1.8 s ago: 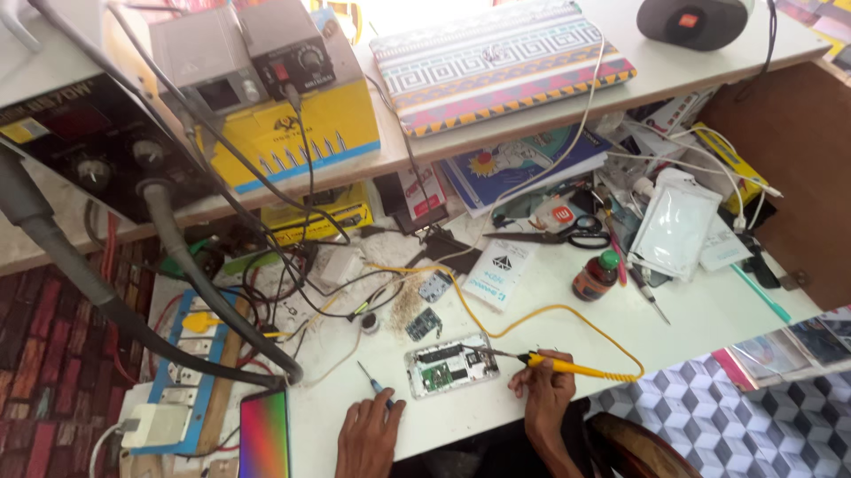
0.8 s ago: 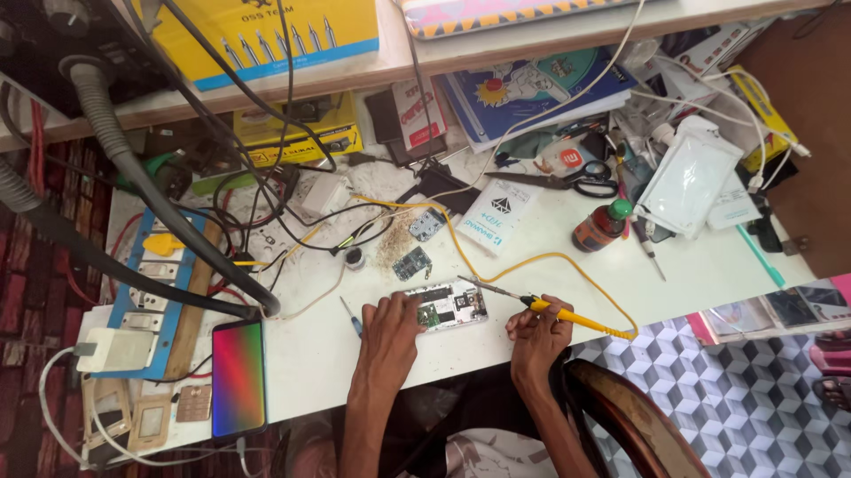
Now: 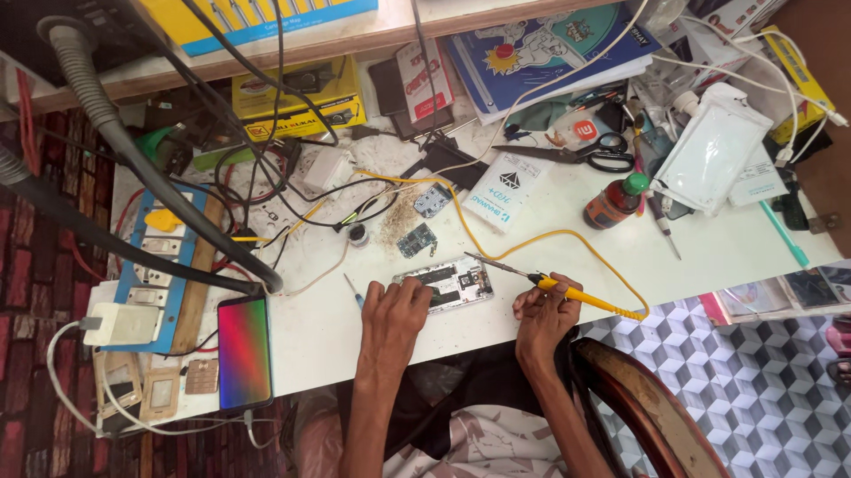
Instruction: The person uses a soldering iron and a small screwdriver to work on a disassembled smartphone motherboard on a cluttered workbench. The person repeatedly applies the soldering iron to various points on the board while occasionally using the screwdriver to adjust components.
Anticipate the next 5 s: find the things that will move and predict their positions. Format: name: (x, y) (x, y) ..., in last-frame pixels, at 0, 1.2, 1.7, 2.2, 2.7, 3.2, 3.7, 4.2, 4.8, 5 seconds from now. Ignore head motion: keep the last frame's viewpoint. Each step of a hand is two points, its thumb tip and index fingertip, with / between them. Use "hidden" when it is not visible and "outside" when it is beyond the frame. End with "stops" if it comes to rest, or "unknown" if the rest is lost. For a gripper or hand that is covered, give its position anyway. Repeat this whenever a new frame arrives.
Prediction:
left hand: (410, 301)/(420, 296) (415, 315)/(411, 286) (403, 319)/(418, 289) (421, 308)/(425, 286) (435, 325)/(420, 283) (441, 326)/(425, 286) (438, 325)/(426, 289) stops

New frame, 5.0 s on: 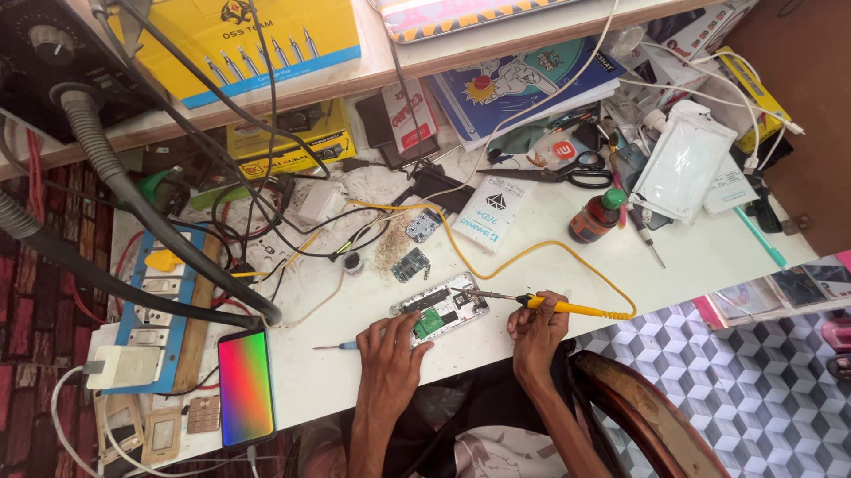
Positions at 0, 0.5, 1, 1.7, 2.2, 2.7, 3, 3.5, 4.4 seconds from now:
small blue screwdriver: (343, 347) (343, 347) (343, 347) (338, 348) (386, 376) (368, 340) (369, 333) (365, 333) (382, 321)
left hand: (431, 347)/(414, 313) (432, 346)/(412, 313) (429, 347)/(413, 312) (360, 353)/(373, 329) (397, 337)/(390, 326) (380, 318)/(371, 298) (378, 315)/(362, 294) (362, 313)/(346, 295) (377, 307)/(367, 287)

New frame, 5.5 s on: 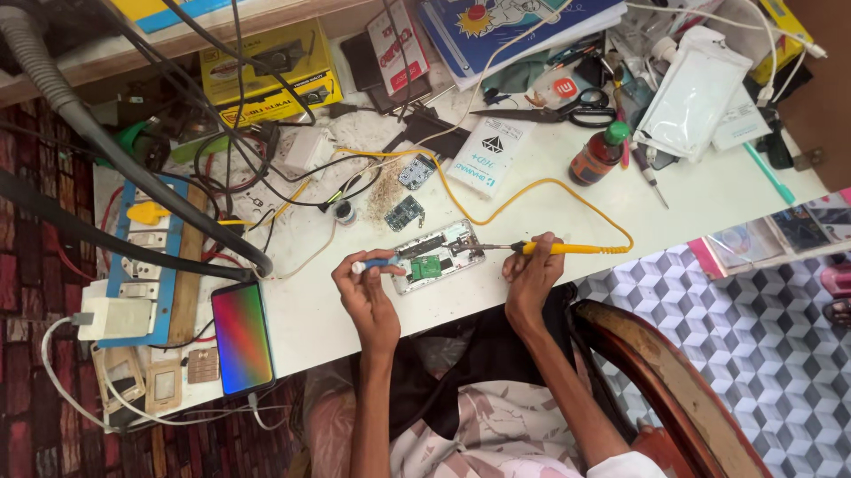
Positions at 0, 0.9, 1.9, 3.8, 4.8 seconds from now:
yellow soldering iron: (552, 248) (550, 248) (544, 253) (518, 236) (502, 252)
small blue screwdriver: (375, 263) (376, 269) (382, 279) hidden (340, 291)
left hand: (373, 268)/(367, 256) (373, 271)/(368, 255) (380, 281)/(371, 258) outside (427, 294)/(393, 243)
right hand: (551, 234)/(533, 243) (542, 231)/(532, 244) (536, 239)/(524, 246) (483, 229)/(486, 237) (465, 242)/(474, 250)

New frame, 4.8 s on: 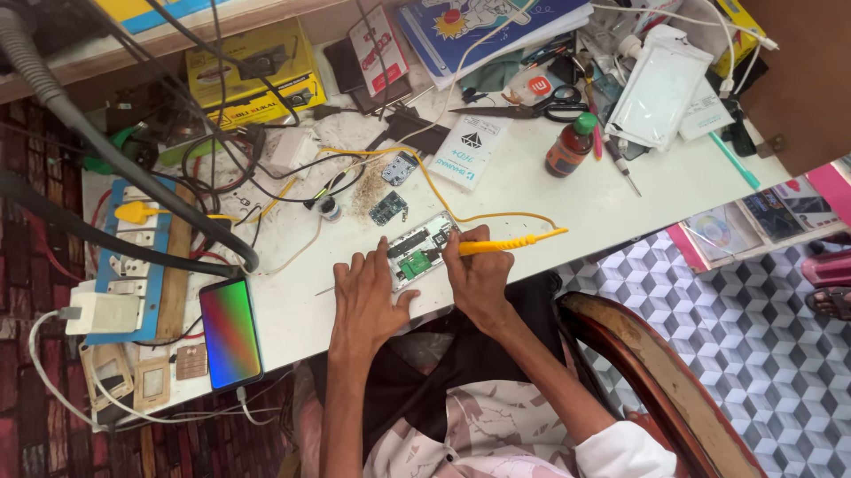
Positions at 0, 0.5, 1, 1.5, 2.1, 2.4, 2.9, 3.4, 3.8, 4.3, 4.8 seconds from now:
yellow soldering iron: (485, 246) (485, 247) (494, 247) (525, 248) (517, 224) (533, 244) (535, 254) (535, 256) (527, 254) (496, 235) (487, 234)
small blue screwdriver: (328, 289) (375, 259) (368, 267) (375, 272) (372, 278) (371, 281) (372, 288) (374, 289) (376, 290) (377, 290) (374, 284)
left hand: (415, 290)/(380, 241) (384, 263)/(378, 251) (357, 262)/(369, 253) (369, 272)/(380, 256) (366, 280)/(376, 259) (363, 282)/(373, 262) (371, 285)/(372, 264) (371, 287)/(373, 267) (374, 286)/(375, 267) (376, 285)/(379, 270) (370, 279)/(372, 265)
right hand: (449, 237)/(458, 244) (448, 237)/(457, 247) (457, 236)/(465, 248) (493, 235)/(494, 243) (503, 217)/(501, 218) (525, 235)/(518, 241) (527, 243)/(520, 252) (524, 244)/(519, 252) (511, 241)/(511, 249) (464, 233)/(468, 227) (445, 230)/(466, 246)

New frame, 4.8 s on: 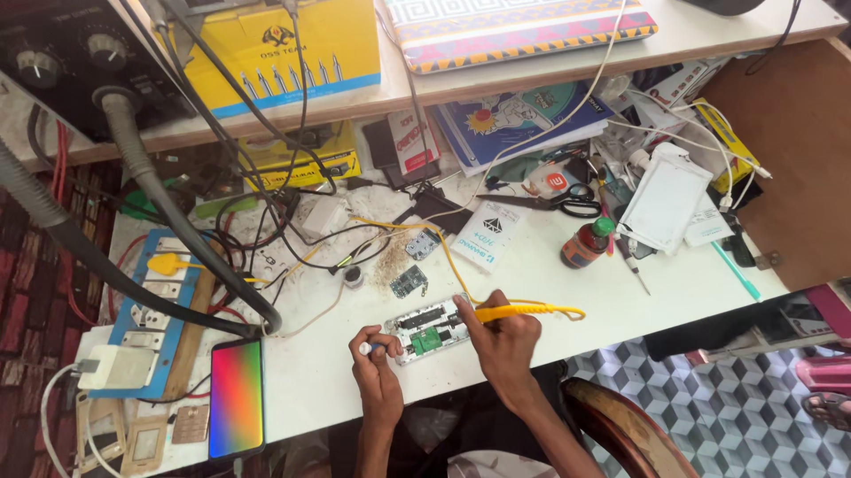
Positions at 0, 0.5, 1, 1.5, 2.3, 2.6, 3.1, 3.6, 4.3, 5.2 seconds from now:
yellow soldering iron: (500, 312) (483, 313) (483, 318) (498, 323) (500, 328) (495, 333) (519, 326) (529, 320) (531, 336) (528, 337)
small blue screwdriver: (379, 348) (378, 343) (380, 346) (385, 345) (393, 359) (395, 353) (381, 358) (376, 359) (372, 366) (369, 367)
left hand: (377, 344)/(380, 328) (380, 340)/(382, 327) (382, 339)/(385, 326) (387, 342)/(388, 329) (394, 359)/(397, 342) (390, 357)/(397, 341) (382, 358)/(387, 352) (377, 357)/(383, 353) (372, 367)/(376, 360) (370, 366)/(373, 359)
right hand: (459, 304)/(478, 322) (443, 305)/(458, 318) (451, 318)/(461, 318) (468, 318)/(479, 324) (468, 323)/(477, 329) (464, 327)/(474, 330) (491, 315)/(491, 324) (519, 311)/(511, 317) (526, 327)/(513, 329) (517, 328)/(508, 331)

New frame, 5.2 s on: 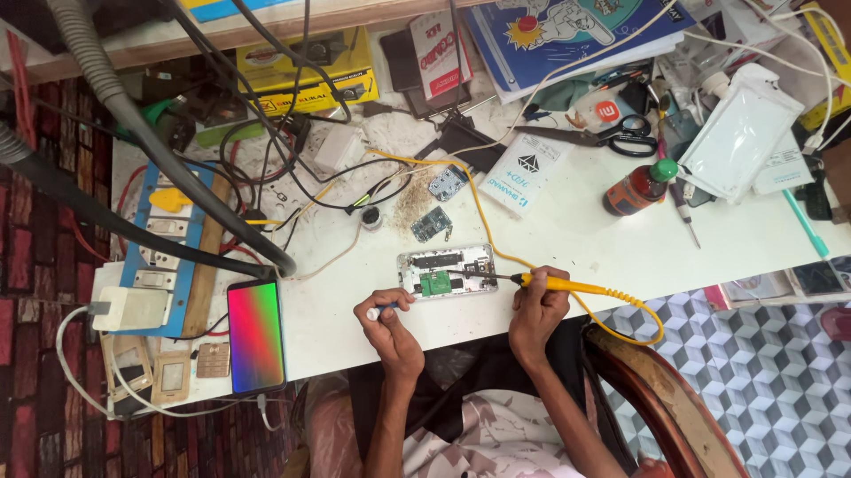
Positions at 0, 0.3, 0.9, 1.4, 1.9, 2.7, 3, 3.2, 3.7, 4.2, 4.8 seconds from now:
yellow soldering iron: (552, 283) (554, 288) (554, 287) (537, 291) (502, 259) (503, 267) (503, 269) (502, 274) (496, 276) (493, 282) (489, 290)
left hand: (388, 308)/(390, 300) (388, 310)/(390, 302) (387, 310)/(390, 302) (384, 315)/(383, 307) (379, 310)/(378, 304) stops
right hand: (542, 273)/(531, 276) (544, 278)/(535, 281) (546, 277)/(534, 279) (515, 280)/(514, 283) (466, 257)/(474, 262) (466, 262)/(474, 266) (468, 265)/(476, 268) (468, 267)/(476, 270) (463, 272)/(471, 268) (456, 276)/(465, 272) (455, 283)/(461, 277)

